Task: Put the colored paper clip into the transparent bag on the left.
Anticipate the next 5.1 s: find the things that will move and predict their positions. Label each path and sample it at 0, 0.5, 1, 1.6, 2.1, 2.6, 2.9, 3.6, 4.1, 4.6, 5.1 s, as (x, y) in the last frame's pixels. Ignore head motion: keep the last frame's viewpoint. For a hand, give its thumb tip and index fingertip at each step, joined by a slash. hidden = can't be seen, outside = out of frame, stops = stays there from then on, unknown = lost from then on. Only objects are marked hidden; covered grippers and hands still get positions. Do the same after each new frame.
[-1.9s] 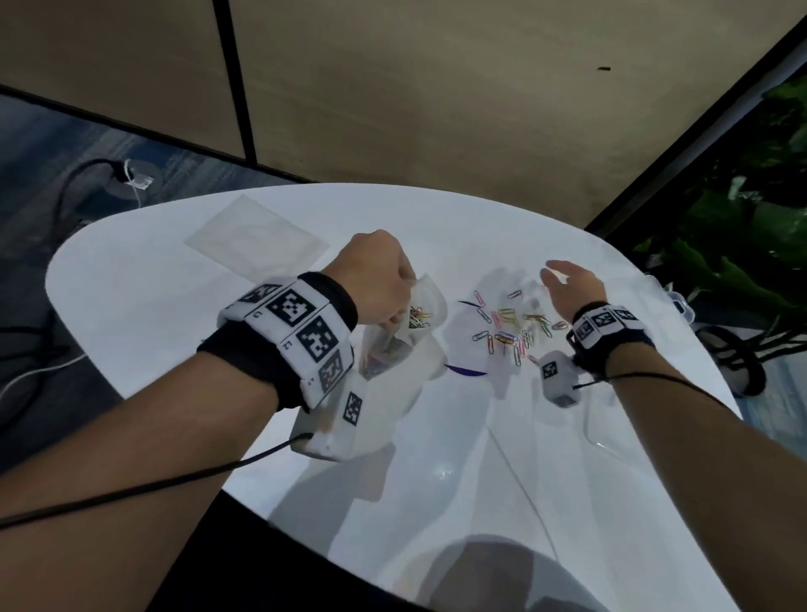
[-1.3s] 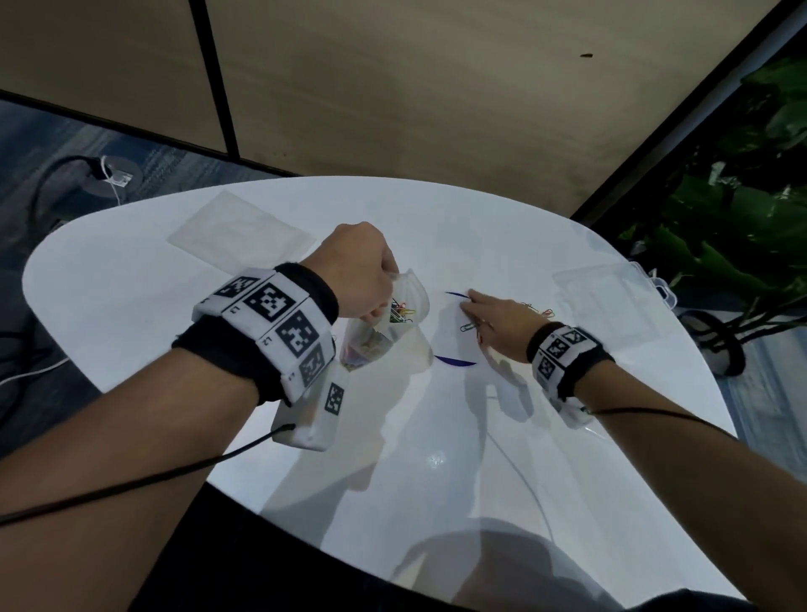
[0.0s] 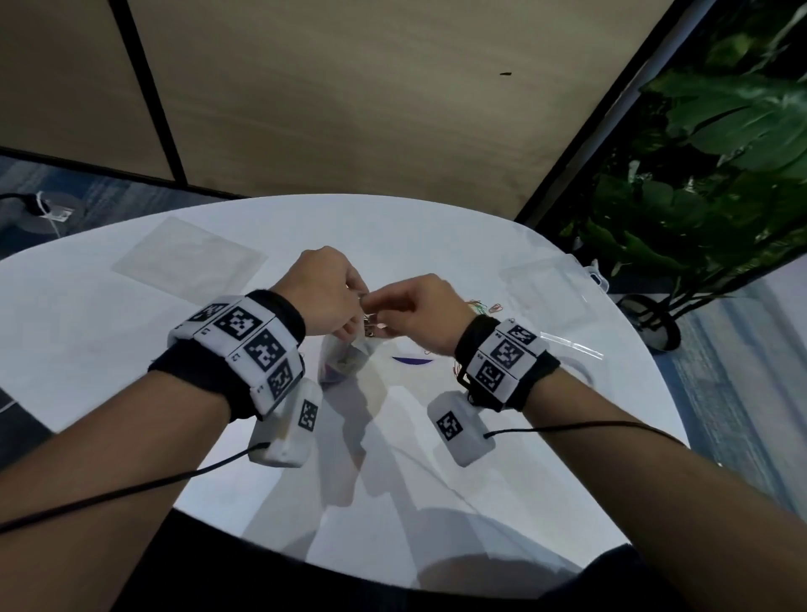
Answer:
transparent bag of paper clips: (348, 351) (352, 332) (350, 337) (350, 336) (343, 346) (346, 332) stops
bunch of colored paper clips: (480, 309) (480, 309) (445, 347) (434, 351) (434, 351) (451, 355) (457, 357) (448, 377) (446, 366) (446, 366) (446, 390)
left hand: (350, 295)/(365, 299) (330, 296)/(354, 293) (333, 297)/(355, 294) (329, 295)/(356, 295) (334, 301)/(353, 300) (317, 296)/(342, 301) (327, 298)/(350, 301) (319, 296)/(345, 300) (329, 295)/(351, 301) (325, 295)/(344, 295) (326, 294)/(344, 296)
right hand: (383, 317)/(364, 307) (482, 312)/(496, 303) (461, 345)/(457, 338) (452, 316)/(452, 311) (359, 312)/(355, 302) (424, 359)/(412, 347) (473, 359)/(473, 328) (460, 364)/(451, 369) (408, 304)/(406, 295) (465, 347)/(468, 334) (447, 390)/(429, 359)

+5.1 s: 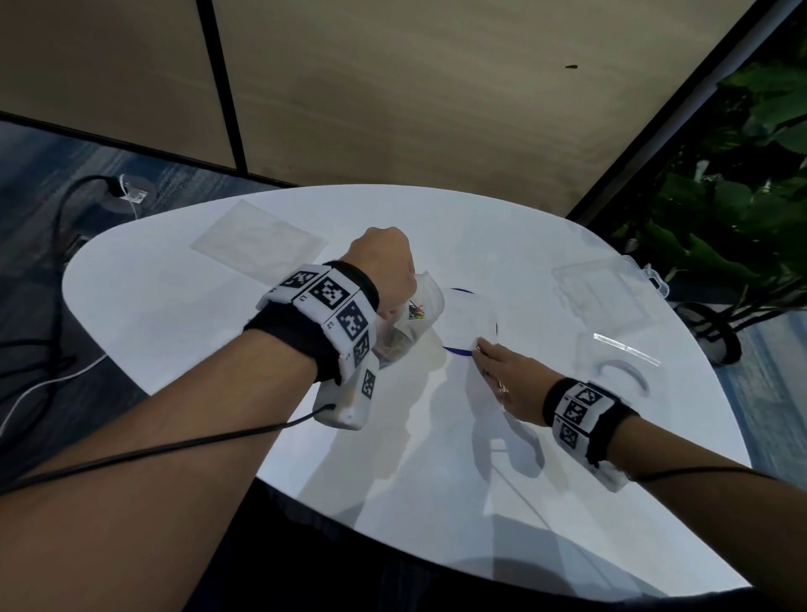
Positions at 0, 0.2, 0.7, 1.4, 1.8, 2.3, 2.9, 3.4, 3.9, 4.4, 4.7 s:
bunch of colored paper clips: (497, 382) (489, 378) (492, 368) (483, 361) (490, 372) (491, 369) (495, 374) (487, 343) (430, 287) hidden hidden
right hand: (495, 383)/(478, 351) (502, 391)/(491, 385) (494, 361)/(492, 357) (476, 290)/(464, 286) (529, 386)/(482, 349) (532, 392)/(481, 381) (505, 381)/(495, 378) (486, 342)/(487, 335) (431, 283)/(432, 279) (488, 359)/(482, 362) (499, 392)/(507, 385)

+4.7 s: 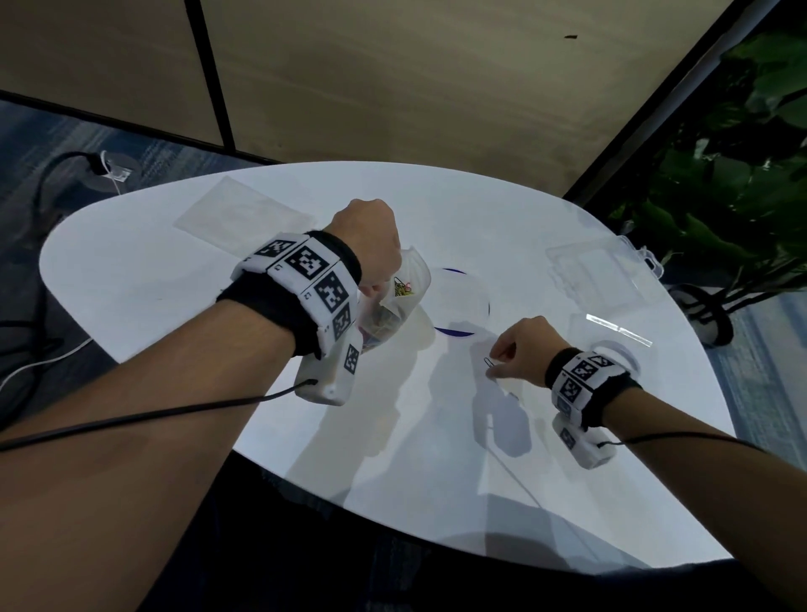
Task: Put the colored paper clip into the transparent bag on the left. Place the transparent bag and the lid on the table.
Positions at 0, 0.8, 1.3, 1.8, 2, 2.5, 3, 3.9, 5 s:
transparent bag of paper clips: (396, 297) (399, 299) (397, 299) (392, 310) (388, 306) (407, 330) (399, 321) (407, 286) (407, 286)
flat empty transparent bag: (241, 218) (241, 218) (241, 218) (241, 218) (241, 218) (241, 218) (241, 218) (241, 219) (512, 280)
clear plastic box: (601, 275) (601, 275) (601, 275) (601, 275) (601, 275) (601, 275) (601, 275) (606, 268) (510, 340)
left hand: (375, 256)/(390, 261) (378, 255)/(398, 263) (379, 254)/(398, 262) (383, 262)/(406, 262) (383, 256)/(401, 260) (394, 284)/(392, 291) (377, 266)/(375, 274) (313, 259)/(299, 229) (496, 286)/(502, 283)
right hand: (489, 373)/(498, 366) (495, 384)/(487, 376) (483, 384)/(477, 378) (414, 277)/(421, 273) (404, 312)/(401, 303) (404, 281)/(416, 290) (414, 277)/(416, 281) (577, 313)/(601, 288) (603, 311)/(600, 298)

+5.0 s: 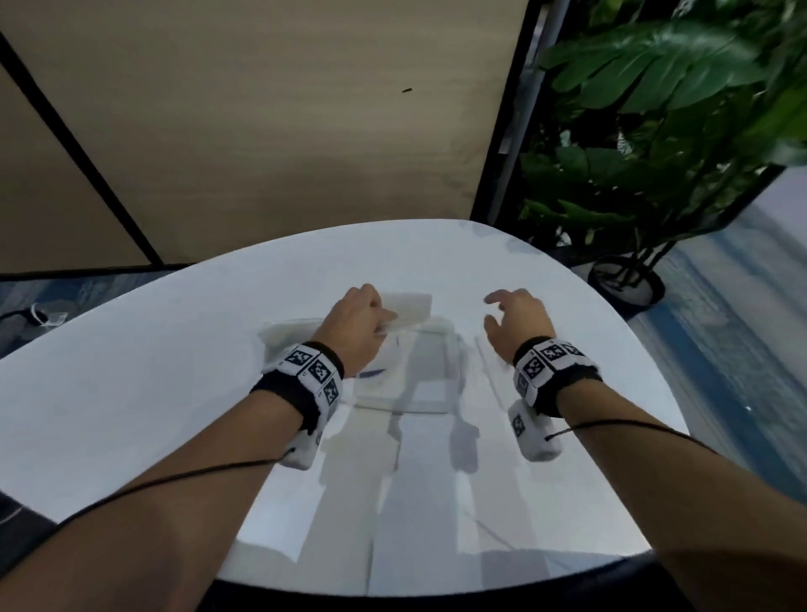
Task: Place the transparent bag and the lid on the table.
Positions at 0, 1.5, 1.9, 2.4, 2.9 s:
left hand: (377, 323)/(387, 317) (362, 343)/(353, 336) (359, 363)/(353, 337) (366, 366)/(356, 373) (365, 362)/(351, 368)
right hand: (486, 313)/(485, 302) (447, 348)/(443, 346) (459, 358)/(468, 345) (455, 369)/(451, 351) (460, 358)/(466, 360)

